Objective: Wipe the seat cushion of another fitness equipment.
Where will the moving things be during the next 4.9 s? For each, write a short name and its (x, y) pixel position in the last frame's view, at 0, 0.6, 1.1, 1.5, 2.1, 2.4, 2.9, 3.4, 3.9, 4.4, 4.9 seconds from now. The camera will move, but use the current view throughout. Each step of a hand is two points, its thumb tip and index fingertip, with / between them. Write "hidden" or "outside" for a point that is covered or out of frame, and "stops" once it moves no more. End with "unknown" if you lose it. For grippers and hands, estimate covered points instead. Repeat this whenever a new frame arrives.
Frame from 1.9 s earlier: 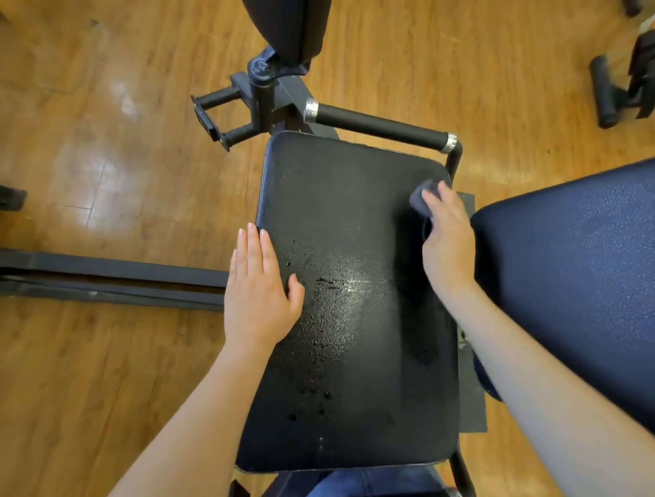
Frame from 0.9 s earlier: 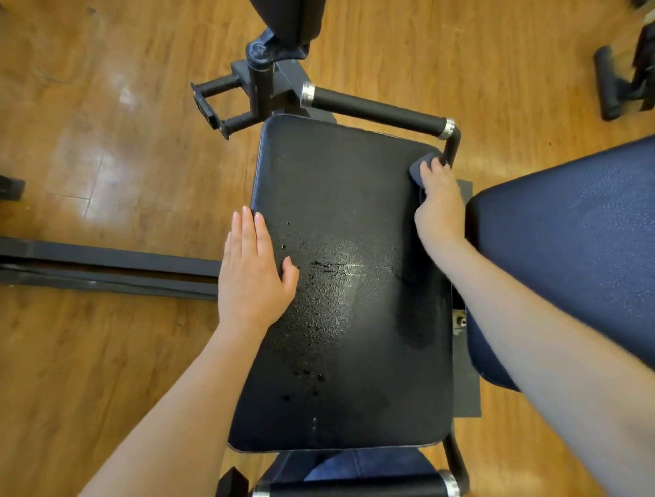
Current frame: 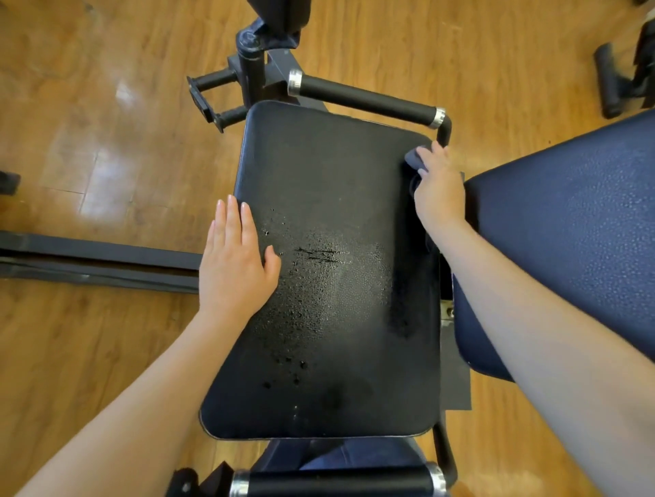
small dark gray cloth: (421, 162) (304, 174) (292, 178) (250, 253) (254, 165) (246, 249) (399, 234) (286, 236) (306, 215) (389, 205) (291, 236)
left hand: (263, 244)/(236, 207) (259, 306)/(221, 270) (253, 329)/(214, 296) (255, 329)/(216, 296) (255, 329)/(216, 296) (255, 332)/(216, 297) (253, 333)/(216, 299) (252, 333)/(213, 292) (251, 332)/(213, 293) (252, 334)/(213, 298) (250, 328)/(215, 289)
right hand: (428, 171)/(420, 147) (321, 182)/(303, 152) (311, 190)/(291, 167) (278, 264)/(248, 257) (269, 177)/(248, 157) (262, 266)/(238, 246) (413, 253)/(400, 224) (305, 258)/(278, 239) (311, 226)/(296, 206) (403, 225)/(389, 193) (304, 256)/(272, 228)

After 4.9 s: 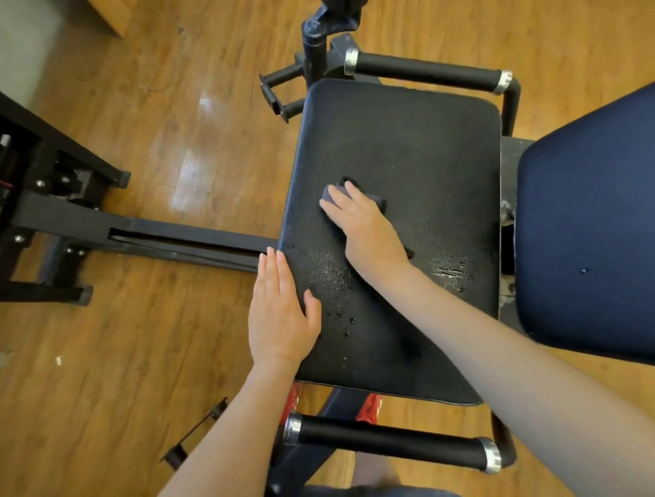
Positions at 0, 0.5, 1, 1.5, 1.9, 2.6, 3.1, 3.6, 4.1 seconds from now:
small dark gray cloth: (344, 201) (350, 182) (422, 174) (350, 214) (373, 245) (434, 269) (454, 250) (468, 231) (469, 274)
right hand: (355, 220)/(327, 194) (362, 207)/(347, 191) (440, 197)/(423, 169) (358, 228)/(341, 207) (391, 261)/(358, 250) (452, 287)/(424, 268) (464, 277)/(451, 242) (482, 258)/(469, 219) (470, 300)/(474, 259)

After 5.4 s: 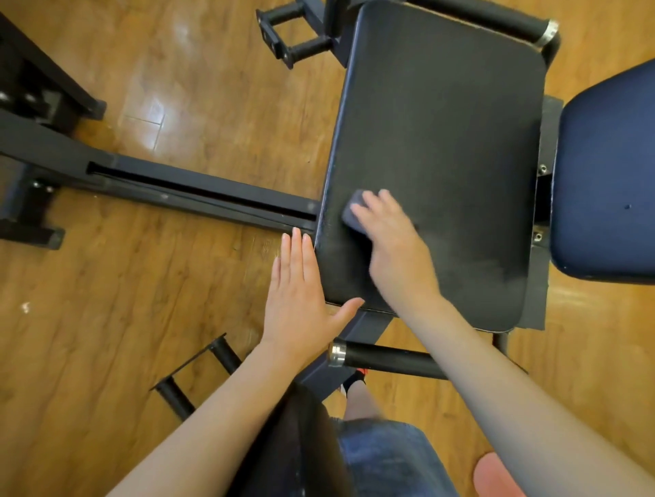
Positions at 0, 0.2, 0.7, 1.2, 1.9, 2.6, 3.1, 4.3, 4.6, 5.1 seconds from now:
small dark gray cloth: (361, 212) (355, 226) (436, 244) (428, 252) (400, 259) (490, 288) (454, 293) (401, 288) (496, 305) (493, 323)
left hand: (362, 293)/(300, 229) (363, 296)/(301, 231) (360, 299)/(305, 231) (361, 299)/(306, 230) (367, 305)/(305, 232) (364, 302)/(303, 232) (366, 303)/(304, 233) (353, 309)/(310, 239) (350, 308)/(312, 237) (348, 309)/(310, 238)
right hand: (386, 236)/(360, 205) (372, 253)/(345, 223) (448, 261)/(429, 241) (453, 265)/(417, 253) (422, 274)/(386, 263) (508, 309)/(479, 283) (464, 319)/(451, 284) (423, 308)/(385, 296) (526, 332)/(484, 307) (521, 359)/(487, 319)

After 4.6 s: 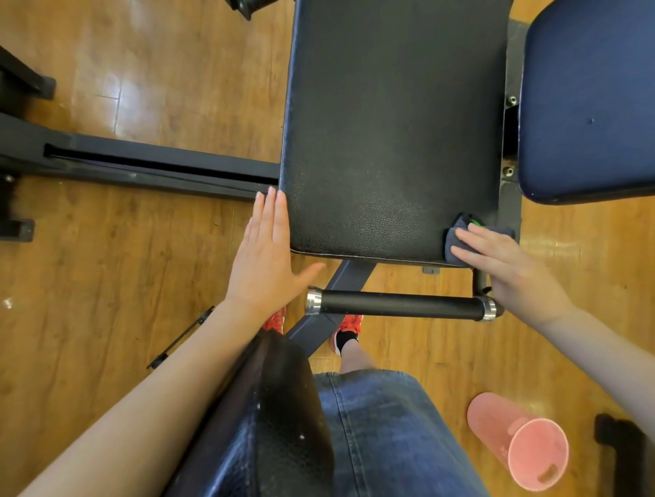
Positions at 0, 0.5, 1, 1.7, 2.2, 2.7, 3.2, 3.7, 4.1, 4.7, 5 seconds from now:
small dark gray cloth: (469, 241) (466, 259) (447, 250) (414, 206) (434, 114) outside outside outside (470, 108) (461, 199) (466, 166)
left hand: (323, 257)/(275, 187) (321, 258)/(274, 188) (330, 249)/(274, 189) (323, 246)/(267, 181) (353, 114)/(319, 55) (355, 103)/(323, 66) (342, 113)/(315, 82) (339, 114)/(316, 78) (343, 111)/(317, 79) (340, 110)/(324, 59) (341, 108)/(324, 56)
right hand: (498, 263)/(457, 244) (494, 289)/(460, 255) (461, 285)/(440, 242) (442, 227)/(406, 210) (443, 141)/(432, 107) (505, 6)/outside (483, 11)/outside outside (472, 123)/(471, 92) (455, 219)/(465, 182) (473, 182)/(469, 153)

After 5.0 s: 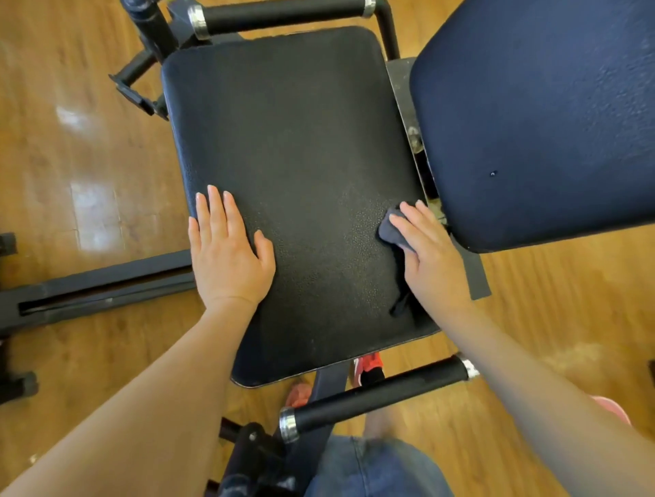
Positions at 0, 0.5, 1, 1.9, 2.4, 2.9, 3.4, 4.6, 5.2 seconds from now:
small dark gray cloth: (398, 230) (374, 293) (378, 251) (316, 63) (319, 34) (306, 53) (323, 149) (342, 270) (320, 324)
left hand: (252, 225)/(218, 186) (252, 229)/(219, 190) (254, 229)/(220, 189) (255, 233)/(224, 204) (255, 235)/(224, 203) (255, 234)/(225, 203) (255, 234)/(223, 201) (252, 227)/(218, 186) (252, 229)/(218, 188)
right hand: (410, 244)/(396, 216) (378, 313)/(370, 278) (379, 261)/(373, 232) (320, 68)/(306, 38) (329, 39)/(314, 5) (318, 60)/(302, 29) (339, 167)/(313, 137) (348, 296)/(332, 257) (339, 344)/(306, 311)

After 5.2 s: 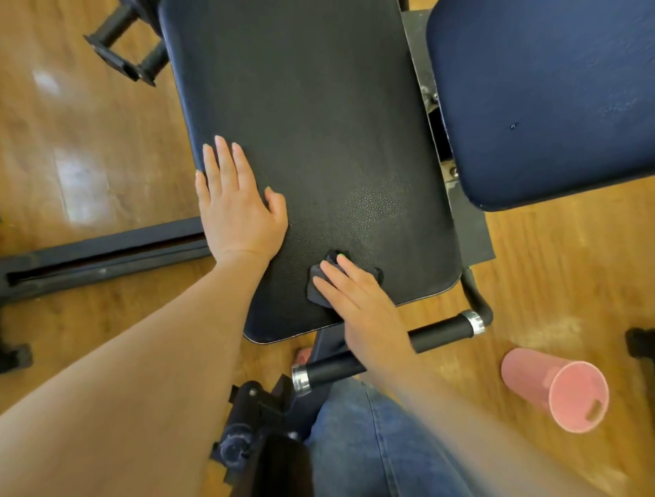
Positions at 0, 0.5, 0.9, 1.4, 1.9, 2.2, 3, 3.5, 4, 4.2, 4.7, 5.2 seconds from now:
small dark gray cloth: (332, 282) (349, 238) (289, 105) (288, 97) (264, 14) (295, 106) (277, 144) (228, 58) (192, 18) (205, 58) (210, 53) (227, 95)
left hand: (262, 186)/(226, 141) (264, 183)/(228, 138) (264, 185)/(230, 148) (266, 191)/(237, 165) (266, 192)/(235, 158) (267, 191)/(233, 154) (262, 189)/(230, 151) (261, 191)/(233, 161) (259, 188)/(228, 153) stops
right hand: (351, 302)/(318, 269) (353, 246)/(334, 221) (295, 115)/(271, 91) (289, 121)/(275, 83) (276, 34)/outside (306, 119)/(284, 92) (284, 147)/(260, 135) (243, 68)/(214, 45) (212, 18)/outside (225, 70)/(187, 42) (236, 55)/(190, 43) (250, 106)/(209, 86)

